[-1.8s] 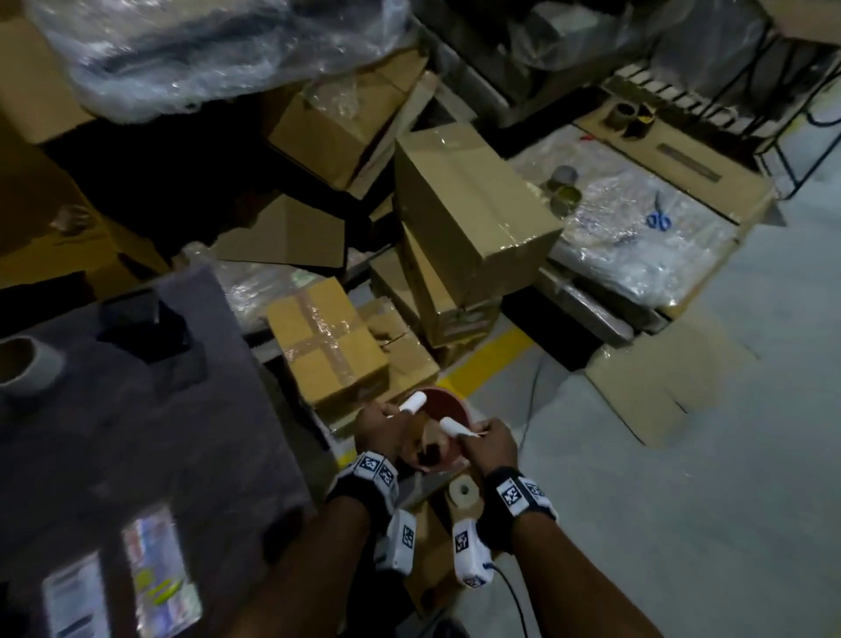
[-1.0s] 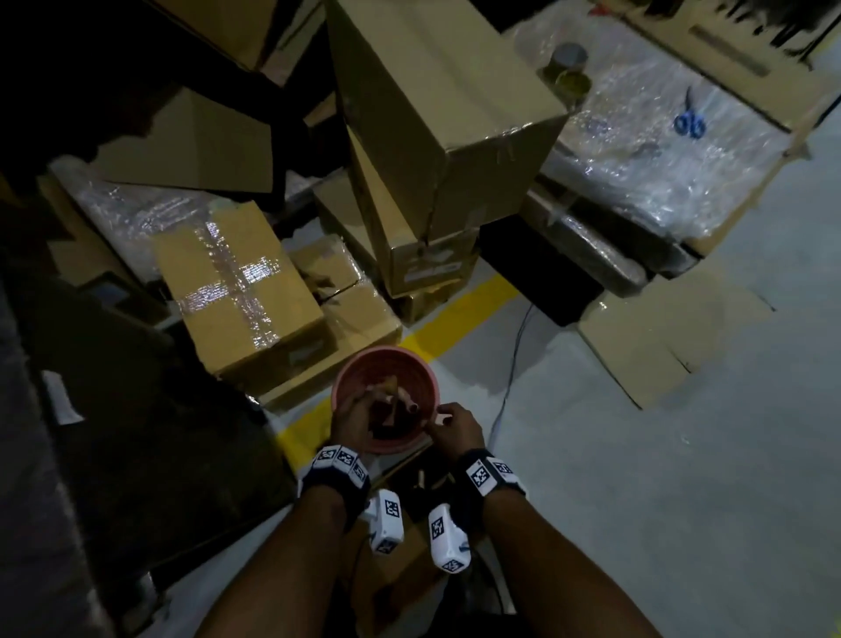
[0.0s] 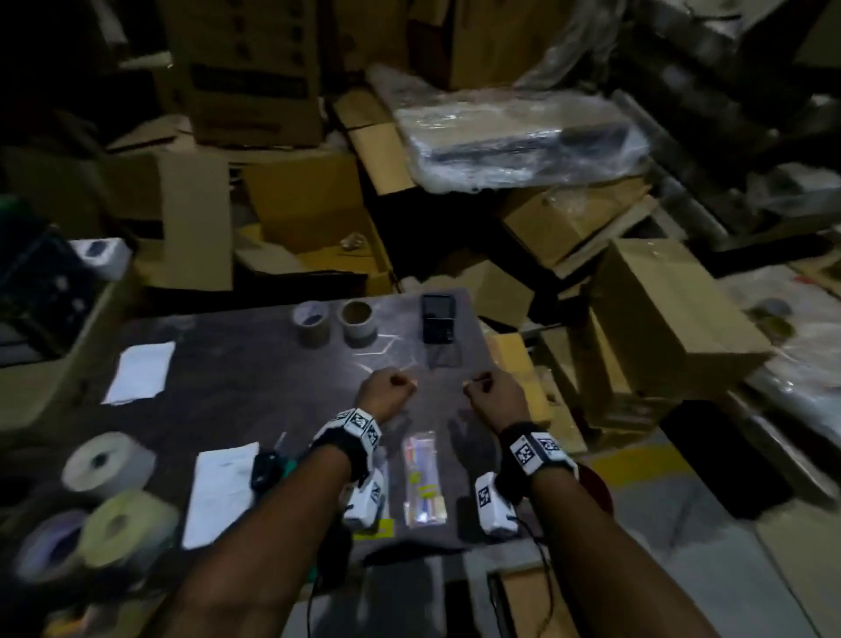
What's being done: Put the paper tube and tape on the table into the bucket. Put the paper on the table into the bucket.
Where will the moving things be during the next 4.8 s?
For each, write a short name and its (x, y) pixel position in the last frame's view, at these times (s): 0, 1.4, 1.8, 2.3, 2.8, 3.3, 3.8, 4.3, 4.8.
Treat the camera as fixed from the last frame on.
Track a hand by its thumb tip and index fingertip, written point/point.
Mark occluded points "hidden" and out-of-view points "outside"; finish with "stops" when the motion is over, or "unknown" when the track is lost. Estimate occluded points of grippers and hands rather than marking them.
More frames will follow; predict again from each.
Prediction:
used tape roll with printed core: (311, 322) (323, 324) (414, 329) (607, 413) (597, 464) (556, 503) (556, 503) hidden hidden
white cardboard tape core: (356, 321) (379, 341) (451, 346) (653, 455) (625, 495) (572, 519) (572, 519) hidden hidden
left hand: (417, 387)/(411, 398) (321, 326)/(325, 326) (405, 320)/(403, 326) (634, 428)/(623, 437) (634, 470)/(622, 485) (601, 486)/(594, 476) (643, 439)/(639, 438) (402, 396)/(405, 393) (187, 395)/(193, 392)
right hand: (468, 386)/(475, 389) (352, 345)/(357, 341) (436, 347)/(444, 327) (681, 468)/(677, 446) (650, 496)/(646, 482) (628, 519)/(621, 506) (679, 455)/(676, 449) (456, 408)/(461, 405) (248, 379)/(249, 377)

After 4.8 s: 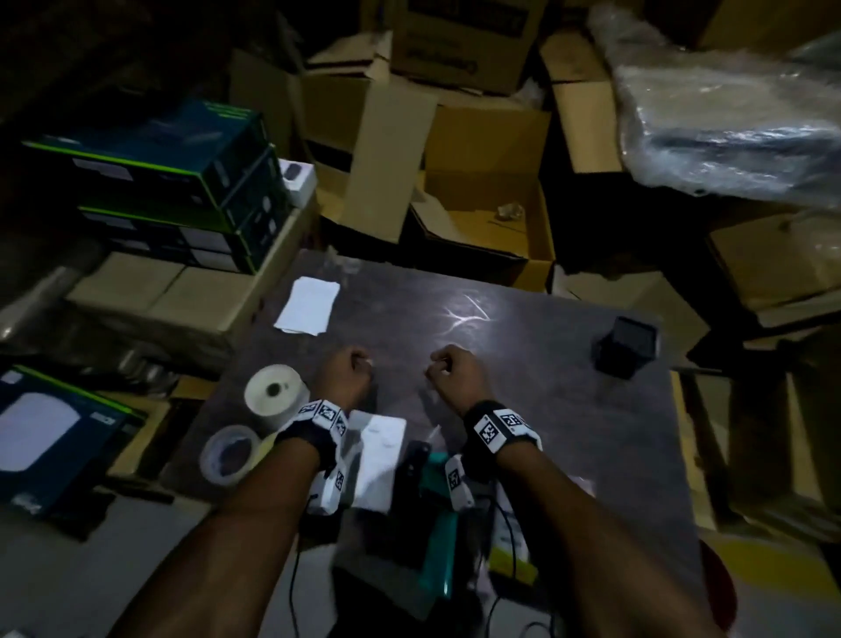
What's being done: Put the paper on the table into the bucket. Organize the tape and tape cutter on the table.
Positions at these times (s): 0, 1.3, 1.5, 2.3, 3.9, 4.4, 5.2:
loose white paper sheets: (307, 305) (340, 316) (348, 315) (649, 464) (630, 556) (630, 556) hidden
left hand: (367, 362)/(370, 359) (306, 307)/(304, 317) (319, 285)/(326, 292) (676, 493)/(691, 497) outside (752, 624)/outside (368, 466)/(369, 466)
right hand: (430, 368)/(429, 364) (312, 305)/(321, 314) (308, 310)/(313, 304) (714, 533)/(705, 533) outside outside (384, 483)/(392, 491)

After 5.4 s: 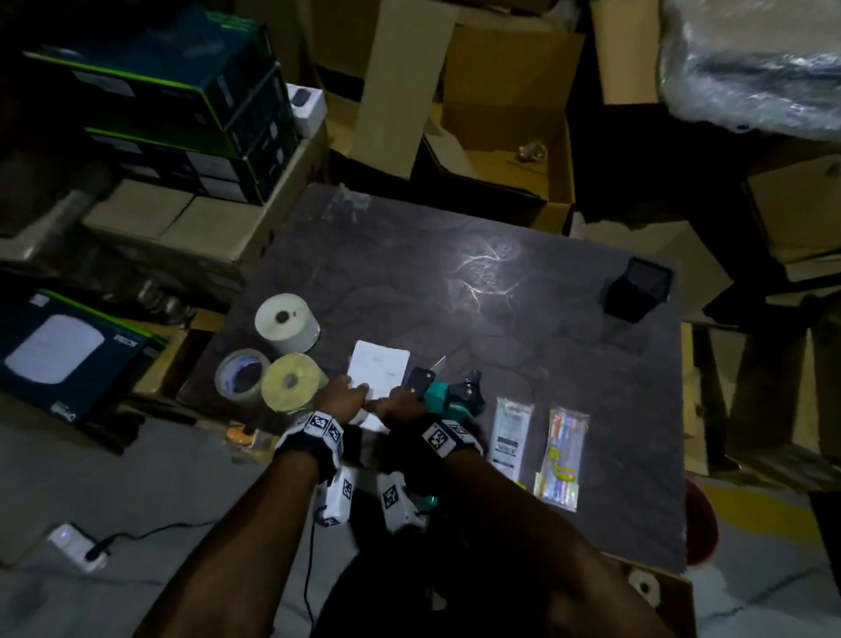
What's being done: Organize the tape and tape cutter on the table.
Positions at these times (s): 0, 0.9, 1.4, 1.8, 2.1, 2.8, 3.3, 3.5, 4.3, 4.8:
stack of printed paper slips: (377, 372) (366, 327) (333, 258) (322, 226) stops
white label roll: (286, 322) (286, 322) (286, 322) (286, 322) (286, 322) (292, 319) (292, 320) (298, 319) (331, 266) (365, 216)
yellow label roll: (293, 383) (293, 383) (293, 383) (293, 383) (293, 383) (293, 383) (300, 383) (322, 357) (380, 288) (408, 233)
left hand: (372, 385)/(361, 395) (326, 325)/(330, 330) (300, 251)/(303, 254) (257, 224)/(260, 231) (269, 216)/(274, 218) (274, 326)/(297, 303) (274, 353)/(304, 297) (282, 343)/(305, 298) (331, 290)/(332, 248) (373, 234)/(357, 197)
right hand: (349, 431)/(360, 410) (346, 342)/(348, 348) (330, 273)/(330, 272) (319, 229)/(321, 228) (321, 240)/(321, 241) (289, 335)/(305, 335) (284, 376)/(306, 361) (312, 349)/(333, 346) (343, 295)/(396, 263) (377, 229)/(421, 204)

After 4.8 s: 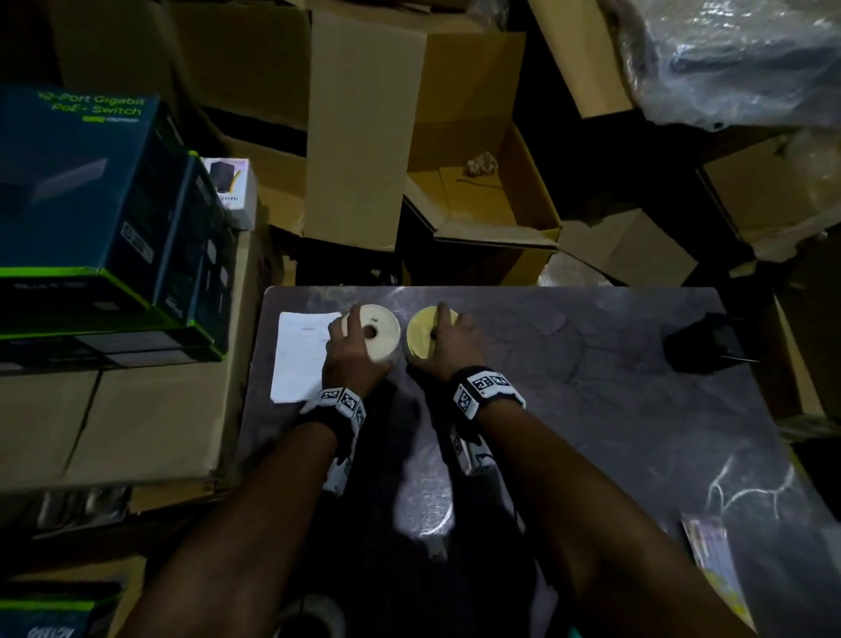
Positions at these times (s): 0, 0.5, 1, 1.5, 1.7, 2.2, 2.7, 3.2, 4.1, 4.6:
clear tape roll: (310, 618) (310, 618) (310, 618) (349, 627) (398, 581) (414, 359) (390, 324) stops
teal and black tape cutter: (589, 552) (589, 552) (589, 552) (589, 552) (589, 552) (589, 552) (589, 552) (563, 578) (542, 369) (519, 349)
left hand: (399, 360)/(358, 311) (361, 383)/(343, 330) (298, 619)/(299, 568) outside (380, 607)/(370, 612) (376, 410)/(374, 399) (370, 382)/(370, 374) (577, 611)/(543, 602) (585, 394)/(574, 400) (543, 391)/(523, 389)
right hand: (405, 353)/(447, 302) (418, 381)/(451, 327) (308, 559)/(320, 541) outside/(368, 613) outside/(429, 531) (390, 391)/(440, 337) (411, 388)/(444, 341) (598, 487)/(604, 469) (611, 450)/(621, 454) (595, 411)/(604, 413)

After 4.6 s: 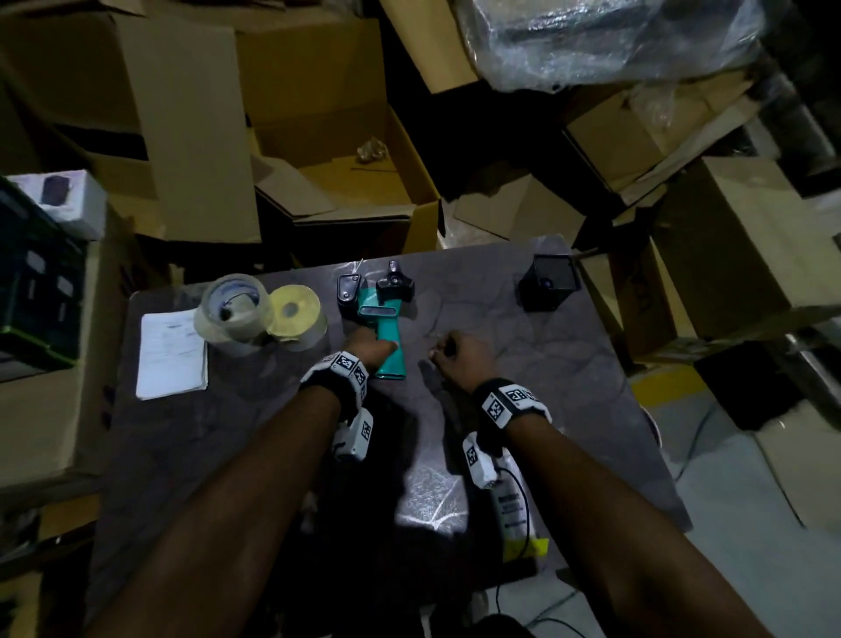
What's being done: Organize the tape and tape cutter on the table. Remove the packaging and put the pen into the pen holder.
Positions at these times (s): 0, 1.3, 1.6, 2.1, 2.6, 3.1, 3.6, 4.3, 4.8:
pen packet with white label and yellow tab: (516, 510) (452, 469) (417, 486) (343, 521) (329, 535) (333, 489) (329, 419) (348, 416) (320, 416)
black mesh pen holder: (548, 281) (540, 293) (478, 388) (443, 444) stops
left hand: (397, 346)/(386, 348) (472, 456)/(446, 460) (426, 468)/(426, 466) (364, 481)/(358, 505) (352, 518)/(354, 499) (325, 499)/(330, 479) (317, 408)/(313, 418) (366, 419)/(369, 402) (350, 415)/(350, 413)
right hand: (430, 354)/(441, 354) (557, 312)/(548, 313) (505, 429)/(500, 421) (415, 505)/(443, 467) (392, 461)/(386, 474) (375, 460)/(380, 451) (384, 415)/(396, 387) (382, 478)/(393, 468) (379, 455)/(390, 459)

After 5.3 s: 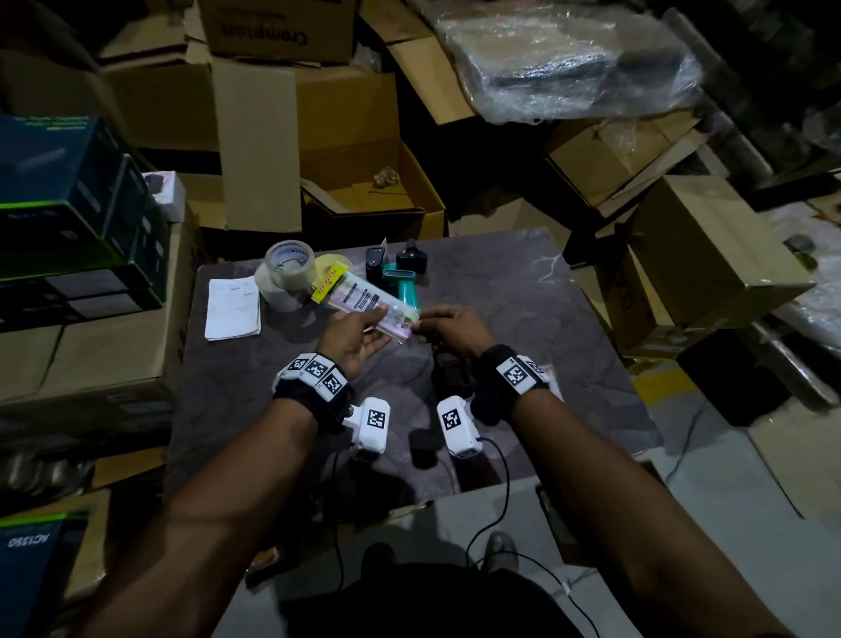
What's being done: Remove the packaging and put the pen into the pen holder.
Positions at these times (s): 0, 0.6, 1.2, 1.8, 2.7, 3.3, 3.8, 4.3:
pen packet with white label and yellow tab: (367, 301) (369, 304) (360, 301) (368, 311) (376, 331) (390, 340) (476, 298) (655, 314)
bunch of green and orange pens: (407, 322) (405, 324) (410, 326) (455, 349) (462, 351) stops
black pen: hidden hidden hidden hidden hidden hidden (571, 320) (742, 371)
left hand: (387, 310)/(381, 306) (382, 304)/(380, 305) (371, 302)/(367, 300) (381, 313)/(376, 308) (390, 333)/(385, 329) (405, 344)/(400, 339) (487, 303)/(483, 298) (672, 319)/(657, 320)
right hand: (418, 328)/(416, 323) (425, 332)/(427, 330) (428, 341)/(429, 342) (470, 363)/(476, 371) (466, 339)/(464, 332) (441, 397)/(451, 372) (597, 309)/(595, 325) (750, 364)/(745, 376)

